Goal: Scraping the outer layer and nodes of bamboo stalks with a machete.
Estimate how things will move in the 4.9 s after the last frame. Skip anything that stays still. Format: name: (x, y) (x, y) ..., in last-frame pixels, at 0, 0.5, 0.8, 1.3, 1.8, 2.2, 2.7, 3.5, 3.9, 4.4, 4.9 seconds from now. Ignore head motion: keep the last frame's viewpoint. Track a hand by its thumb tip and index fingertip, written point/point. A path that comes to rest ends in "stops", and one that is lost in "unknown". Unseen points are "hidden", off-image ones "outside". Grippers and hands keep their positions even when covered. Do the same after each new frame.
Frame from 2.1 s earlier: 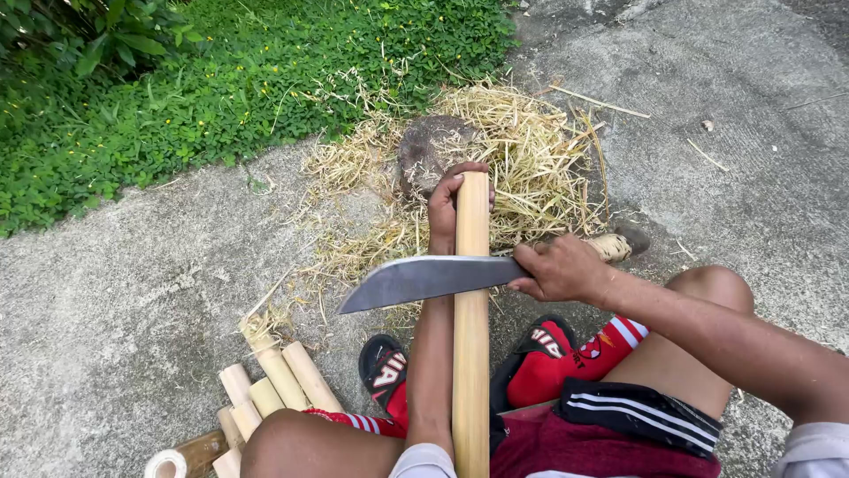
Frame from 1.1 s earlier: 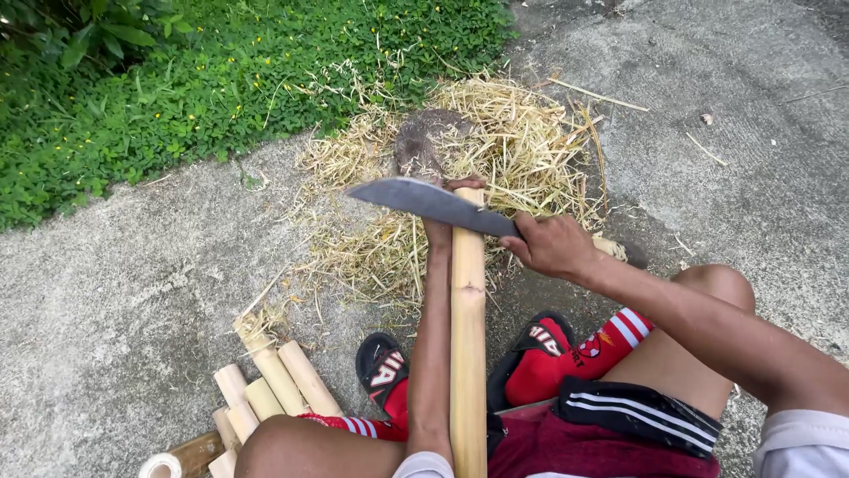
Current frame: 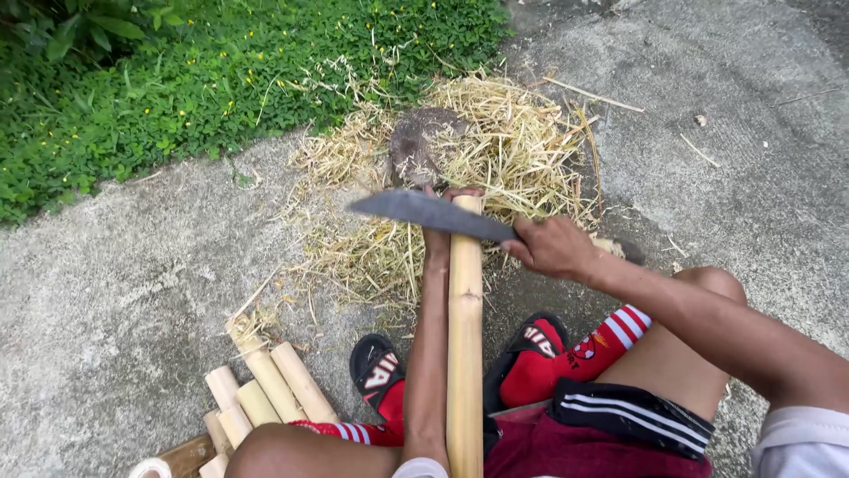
machete with a dark blade: (472, 224) (466, 296) (470, 272) (473, 254) (479, 212) (475, 221) (467, 273) (477, 233) (465, 301) (464, 290) (463, 299)
long pale scraped bamboo stalk: (464, 340) (463, 344) (465, 338) (465, 346) (466, 344) (463, 345) (459, 339) (460, 342) (459, 348) (458, 350) (457, 355)
left hand: (421, 195)/(468, 199) (422, 191)/(467, 200) (421, 194)/(467, 201) (425, 195)/(470, 201) (436, 196)/(469, 200) (446, 195)/(472, 203) (446, 196)/(471, 203) (451, 199)/(473, 203) (454, 204)/(469, 202) (450, 206)/(468, 205) (448, 210)/(466, 206)
right hand: (504, 246)/(528, 244) (502, 305)/(526, 284) (503, 286)/(527, 272) (508, 267)/(530, 255) (508, 236)/(530, 232) (503, 241)/(525, 236) (497, 288)/(518, 276) (503, 257)/(523, 258) (499, 314)/(518, 292) (495, 303)/(515, 282) (494, 311)/(516, 291)

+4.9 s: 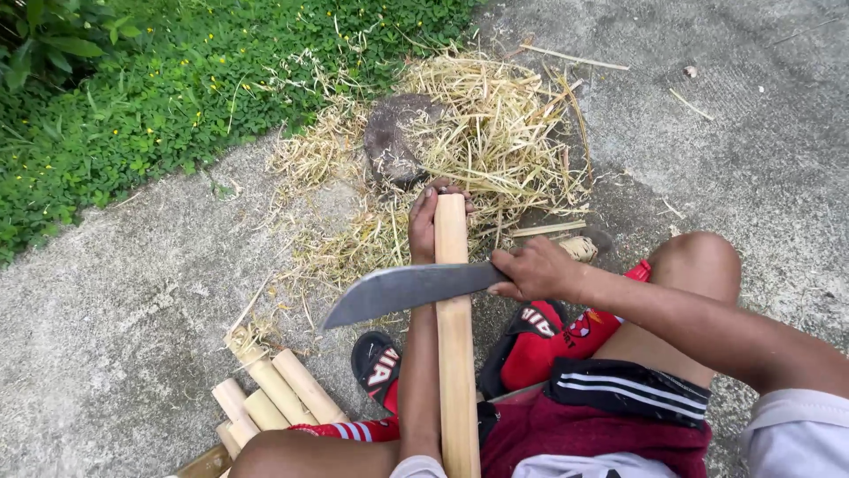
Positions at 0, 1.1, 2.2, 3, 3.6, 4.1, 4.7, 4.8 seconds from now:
machete with a dark blade: (455, 280) (454, 231) (454, 225) (453, 223) (446, 285) (449, 282) (459, 247) (449, 279)
left hand: (427, 191)/(446, 184) (424, 192)/(442, 183) (421, 199)/(438, 193) (415, 206)/(427, 192) (409, 203)/(422, 189) (412, 207)/(422, 189) (432, 202)/(442, 194) (420, 195)/(439, 193)
right hand: (488, 290)/(509, 265) (489, 245)/(512, 226) (487, 242)/(509, 230) (482, 241)/(506, 229) (482, 294)/(501, 272) (485, 291)/(500, 268) (500, 270)/(508, 266) (488, 295)/(503, 278)

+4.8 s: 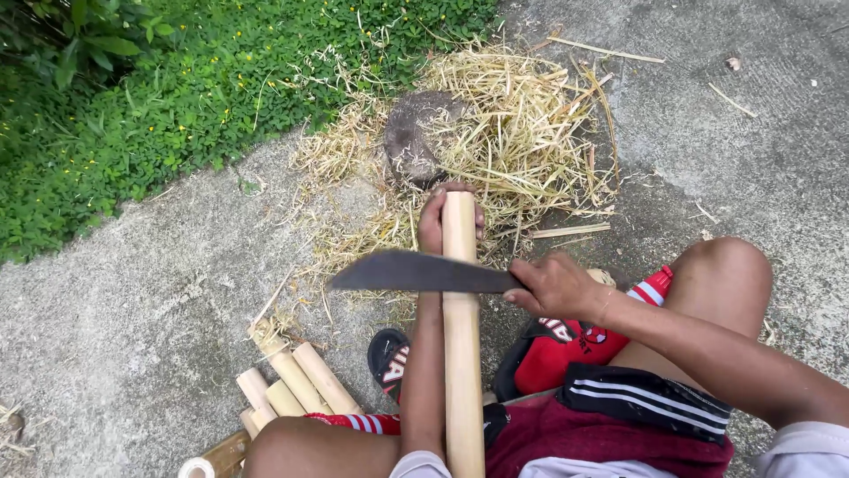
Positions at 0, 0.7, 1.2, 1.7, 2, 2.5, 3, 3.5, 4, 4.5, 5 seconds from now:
machete with a dark blade: (467, 278) (467, 283) (471, 266) (474, 205) (470, 269) (468, 211) (468, 209) (462, 280) (467, 262) (470, 264) (471, 284)
left hand: (440, 191)/(460, 189) (446, 195)/(468, 195) (447, 197)/(469, 199) (444, 195)/(474, 196) (447, 199)/(468, 200) (442, 200)/(471, 194) (445, 197)/(467, 189) (438, 190)/(465, 186) (442, 192)/(468, 192) (451, 213)/(456, 205) (445, 185)/(463, 178)
right hand: (506, 295)/(523, 277) (500, 295)/(524, 271) (504, 276)/(528, 254) (507, 224)/(528, 219) (503, 279)/(527, 258) (502, 230)/(524, 220) (500, 228)/(526, 220) (497, 292)/(521, 267) (501, 274)/(523, 254) (509, 284)/(525, 273) (503, 300)/(526, 273)

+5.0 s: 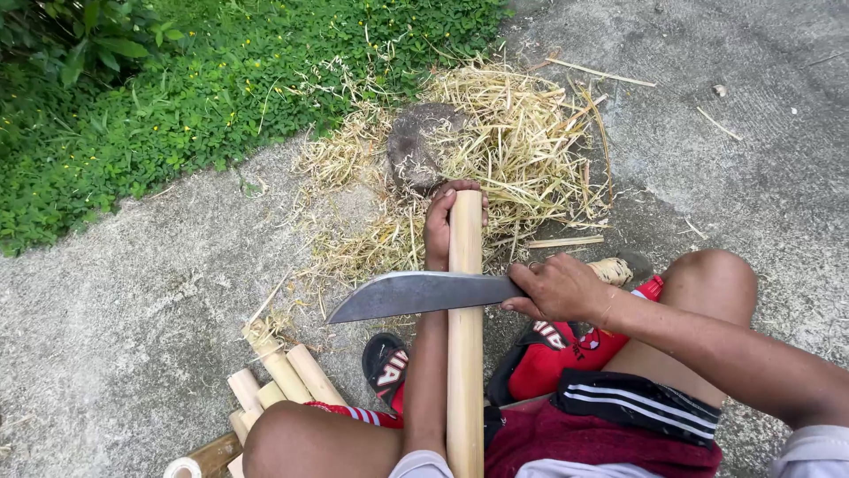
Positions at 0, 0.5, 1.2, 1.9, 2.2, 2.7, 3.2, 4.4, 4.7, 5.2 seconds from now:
machete with a dark blade: (472, 289) (470, 231) (471, 245) (467, 263) (471, 220) (467, 285) (470, 264) (465, 219) (462, 251) (461, 293)
left hand: (450, 192)/(468, 187) (449, 194)/(466, 186) (448, 195)/(466, 183) (446, 191)/(462, 176) (447, 196)/(461, 182) (446, 197)/(463, 180) (446, 194)/(463, 177) (434, 200)/(455, 190) (437, 194)/(453, 189) (433, 199)/(445, 196)
right hand: (504, 306)/(526, 280) (503, 250)/(529, 234) (505, 256)/(527, 237) (502, 276)/(528, 254) (502, 239)/(528, 224) (500, 293)/(526, 269) (502, 275)/(527, 254) (496, 234)/(520, 221) (493, 266)/(517, 250) (495, 301)/(515, 271)

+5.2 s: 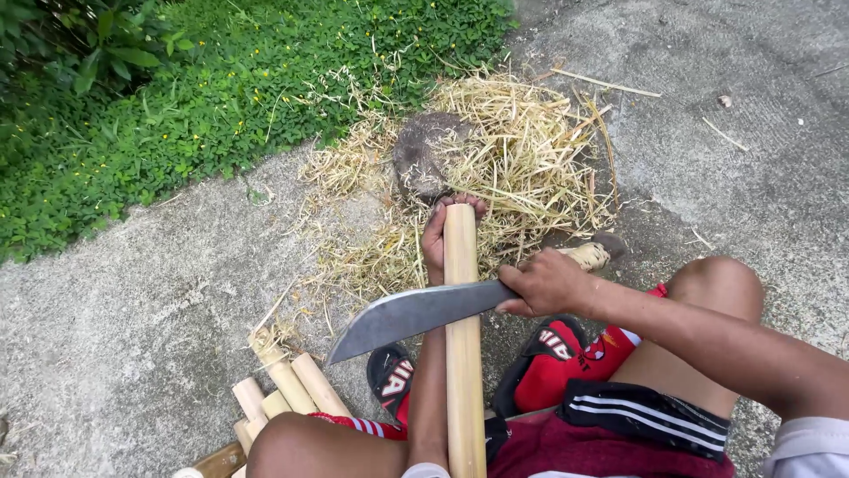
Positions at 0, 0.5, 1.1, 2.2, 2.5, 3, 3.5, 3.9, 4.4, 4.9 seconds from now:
machete with a dark blade: (466, 300) (466, 284) (458, 286) (458, 324) (459, 323) (459, 275) (463, 221) (460, 248) (472, 224) (535, 219)
long pale scraped bamboo stalk: (463, 344) (460, 342) (456, 343) (456, 355) (458, 359) (457, 350) (459, 345) (458, 346) (468, 343) (466, 316)
left hand: (438, 206)/(450, 203) (436, 202)/(447, 199) (425, 205)/(437, 203) (424, 200)/(434, 198) (422, 201)/(429, 199) (426, 206)/(435, 201) (433, 211)/(448, 197) (430, 209)/(439, 208) (448, 201)/(462, 196) (458, 193)/(443, 164)
right hand: (499, 309)/(519, 279) (497, 293)/(522, 269) (492, 297)/(512, 273) (497, 334)/(515, 308) (493, 333)/(512, 302) (491, 289)/(510, 268) (493, 243)/(514, 240) (496, 269)/(513, 262) (507, 246)/(521, 245) (533, 255)/(536, 273)

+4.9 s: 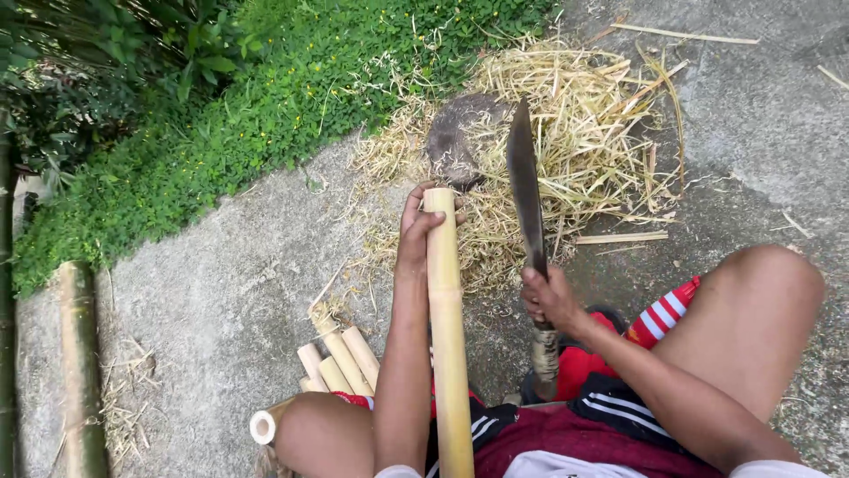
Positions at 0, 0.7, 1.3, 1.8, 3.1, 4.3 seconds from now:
machete with a dark blade: (533, 234) (526, 241) (493, 242) (529, 192) (524, 292) (507, 296)
long pale scraped bamboo stalk: (447, 335) (472, 341) (472, 339) (475, 338) (367, 297) (269, 210)
left hand: (441, 214)/(432, 181) (473, 314)/(452, 270) (489, 422)/(465, 351) (464, 449)/(483, 404) (356, 265)/(395, 245) (333, 217)/(303, 202)
right hand: (526, 273)/(535, 290) (482, 313)/(505, 305) (509, 265)/(517, 267) (531, 224)/(526, 234) (506, 308)/(517, 321) (513, 330)/(508, 321)

